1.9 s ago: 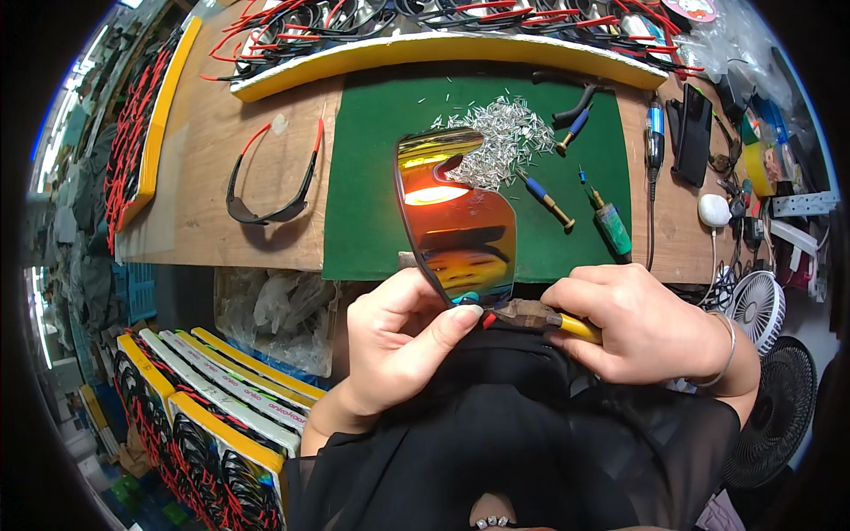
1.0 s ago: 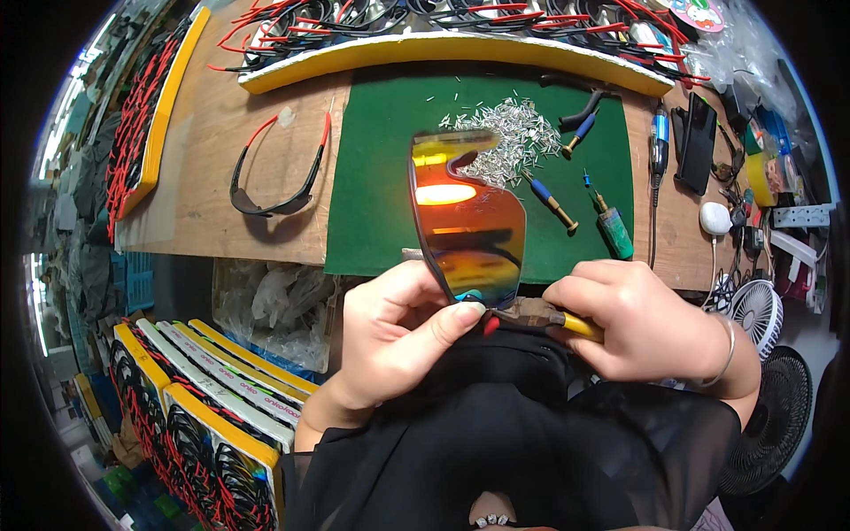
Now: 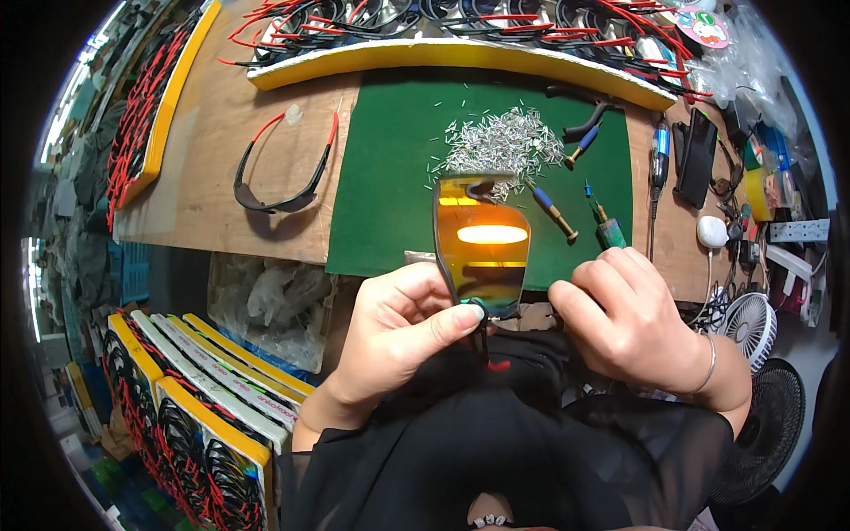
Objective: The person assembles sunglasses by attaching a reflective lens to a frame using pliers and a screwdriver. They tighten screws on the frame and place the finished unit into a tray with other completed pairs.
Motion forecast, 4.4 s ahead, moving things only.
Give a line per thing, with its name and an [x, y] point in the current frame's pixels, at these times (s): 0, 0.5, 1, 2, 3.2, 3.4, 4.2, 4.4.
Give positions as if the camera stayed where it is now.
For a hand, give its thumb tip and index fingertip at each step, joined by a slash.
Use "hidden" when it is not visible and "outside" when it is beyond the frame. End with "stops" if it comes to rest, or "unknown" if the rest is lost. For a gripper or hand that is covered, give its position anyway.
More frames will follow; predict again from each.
black and red sunglasses with mirrored lens: [481, 247] [468, 217] [473, 221] [460, 209] [467, 233] [452, 212] [441, 208] [441, 208]
left hand: [471, 309]/[477, 288] [478, 309]/[477, 281] [481, 309]/[486, 281] [476, 305]/[469, 293] [473, 312]/[477, 290] [470, 307]/[467, 292] [466, 305]/[463, 275] [466, 306]/[463, 274]
right hand: [574, 307]/[570, 295] [556, 353]/[558, 326] [561, 338]/[563, 310] [553, 350]/[557, 321] [571, 304]/[566, 288] [554, 329]/[554, 299] [544, 349]/[543, 311] [544, 349]/[542, 313]

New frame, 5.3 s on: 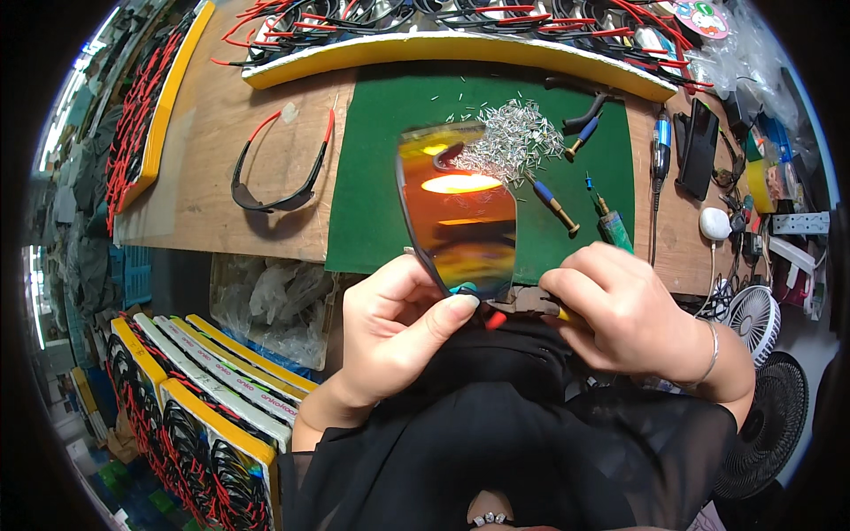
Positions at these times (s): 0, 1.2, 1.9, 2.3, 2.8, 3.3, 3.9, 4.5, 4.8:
black and red sunglasses with mirrored lens: [456, 212] [447, 203] [439, 204] [465, 232] [451, 205] [460, 210] [453, 203] [443, 210] [438, 205]
yellow-handled pliers: [549, 304] [545, 316] [544, 311] [549, 320] [552, 317] [553, 324] [551, 321] stops
left hand: [467, 297]/[470, 282] [468, 300]/[462, 282] [467, 300]/[462, 274] [463, 315]/[468, 289] [474, 305]/[464, 287] [473, 312]/[465, 294] [467, 306]/[456, 299] [464, 301]/[463, 275] [462, 301]/[460, 279]
right hand: [561, 307]/[561, 286] [549, 340]/[553, 312] [544, 339]/[543, 310] [560, 318]/[562, 301] [551, 347]/[555, 317] [554, 347]/[552, 319] [548, 352]/[553, 329] [541, 338]/[544, 307] [541, 343]/[542, 314]

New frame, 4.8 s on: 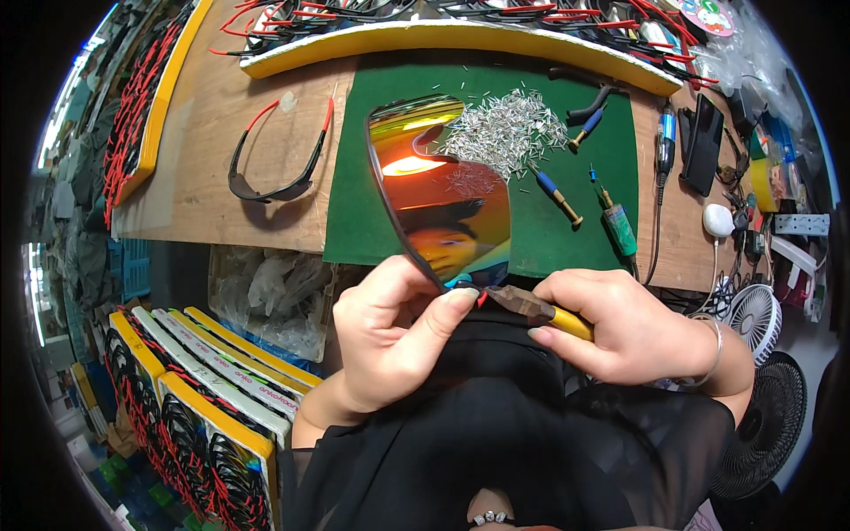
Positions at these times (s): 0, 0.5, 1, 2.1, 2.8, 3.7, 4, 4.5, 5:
black and red sunglasses with mirrored lens: [440, 194] [432, 190] [440, 193] [462, 214] [451, 201] [437, 196] [441, 198] [452, 202] [445, 202]
right hand: [544, 338]/[545, 308] [539, 321]/[542, 285] [539, 334]/[543, 301] [568, 287]/[565, 271] [548, 345]/[546, 316] [544, 343]/[542, 313] [542, 347]/[543, 318] [549, 308]/[548, 278] [540, 349]/[540, 319]

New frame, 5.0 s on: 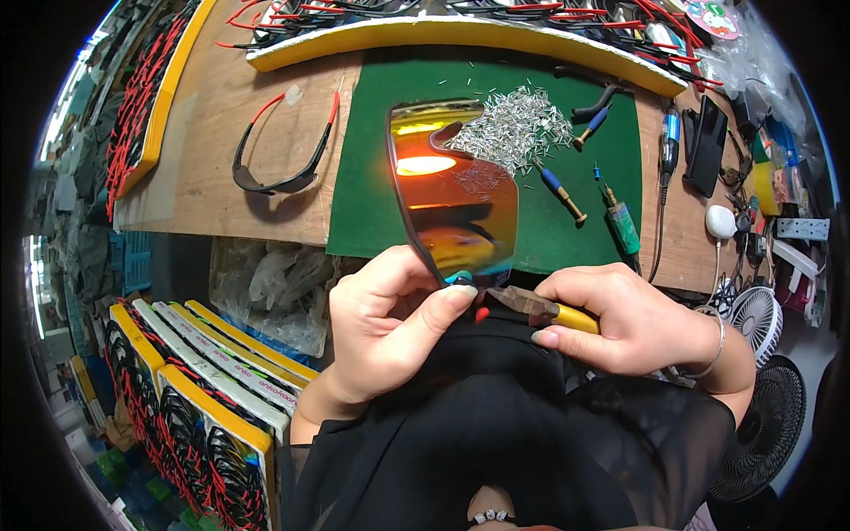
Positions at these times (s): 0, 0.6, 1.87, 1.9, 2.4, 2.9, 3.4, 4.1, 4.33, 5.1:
black and red sunglasses with mirrored lens: [452, 194] [458, 193] [463, 219] [463, 214] [449, 196] [447, 191] [366, 168] [519, 360] [548, 339] [507, 336]
yellow-handled pliers: [551, 311] [556, 313] [546, 304] [547, 302] [548, 319] [548, 308] [589, 335] [690, 247] stops
left hand: [467, 292]/[468, 257] [474, 298]/[473, 270] [468, 296]/[469, 267] [466, 295]/[470, 265] [464, 297]/[464, 271] [465, 291]/[465, 261] [411, 290]/[386, 247] [519, 303]/[527, 300] [496, 287]/[505, 278] [517, 272]/[530, 262]
right hand: [544, 344]/[545, 313] [548, 338]/[552, 303] [564, 301]/[565, 280] [569, 292]/[568, 272] [544, 343]/[549, 320] [542, 333]/[549, 300] [600, 342]/[602, 324] [590, 271]/[590, 233] [534, 241]/[528, 244] [534, 246]/[538, 234]

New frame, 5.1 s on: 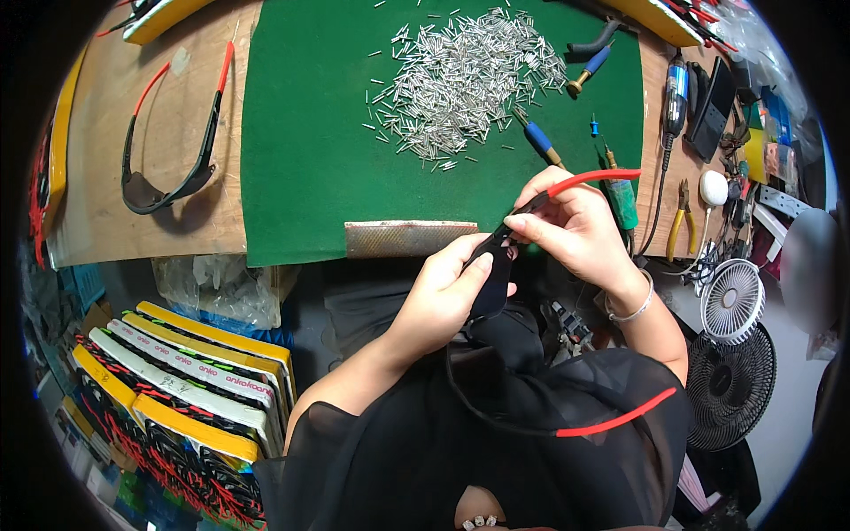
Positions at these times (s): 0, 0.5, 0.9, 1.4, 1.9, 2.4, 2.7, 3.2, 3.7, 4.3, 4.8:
black and red sunglasses with mirrored lens: [485, 339] [485, 336] [446, 372] [439, 348] [437, 361] [457, 359] [456, 350] [464, 349] stops
green electric screwdriver: [620, 196] [620, 196] [620, 196] [617, 166] [612, 200] [565, 210] [566, 206] [568, 200] [565, 229] [559, 265] [539, 271]
left hand: [491, 257]/[505, 237] [491, 256]/[506, 235] [485, 272]/[503, 272] [486, 268]/[505, 277] [477, 282]/[494, 276] [491, 286]/[506, 280] [494, 278]/[508, 274] [494, 271]/[509, 272] [491, 271]/[506, 268] [494, 269]/[509, 265] [493, 268]/[509, 273]
right hand: [513, 225]/[518, 208] [503, 225]/[508, 210] [572, 177]/[587, 142] [596, 164]/[612, 135] [587, 208]/[597, 163] [549, 219]/[556, 163] [537, 214]/[534, 174] [540, 209]/[537, 166] [554, 268]/[530, 228] [544, 290]/[519, 265] [549, 285]/[540, 256]

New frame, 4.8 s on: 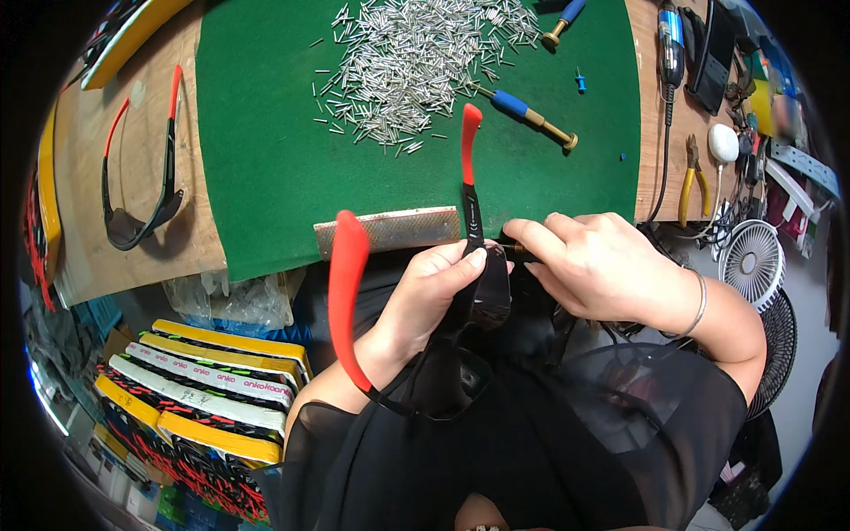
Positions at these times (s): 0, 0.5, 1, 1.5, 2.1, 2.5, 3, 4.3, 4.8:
black and red sunglasses with mirrored lens: [461, 345] [459, 340] [454, 338] [450, 340] [473, 353] [219, 293] [171, 206] hidden hidden
green electric screwdriver: [534, 252] [529, 250] [525, 248] [548, 230] [618, 156] stops
black and red sunglasses: [139, 218] [139, 218] [139, 218] [139, 218] [139, 218] [139, 218] [198, 202] hidden hidden
left hand: [483, 252]/[504, 255] [484, 252]/[502, 257] [484, 254]/[505, 259] [478, 255]/[497, 252] [488, 246]/[499, 220] [152, 266]/[153, 237] [113, 206]/[124, 204] unknown
right hand: [548, 267]/[534, 236] [545, 263]/[534, 235] [534, 261]/[526, 234] [561, 249]/[549, 214] [494, 234]/[494, 218] [493, 216]/[482, 185] [491, 176]/[487, 170] unknown

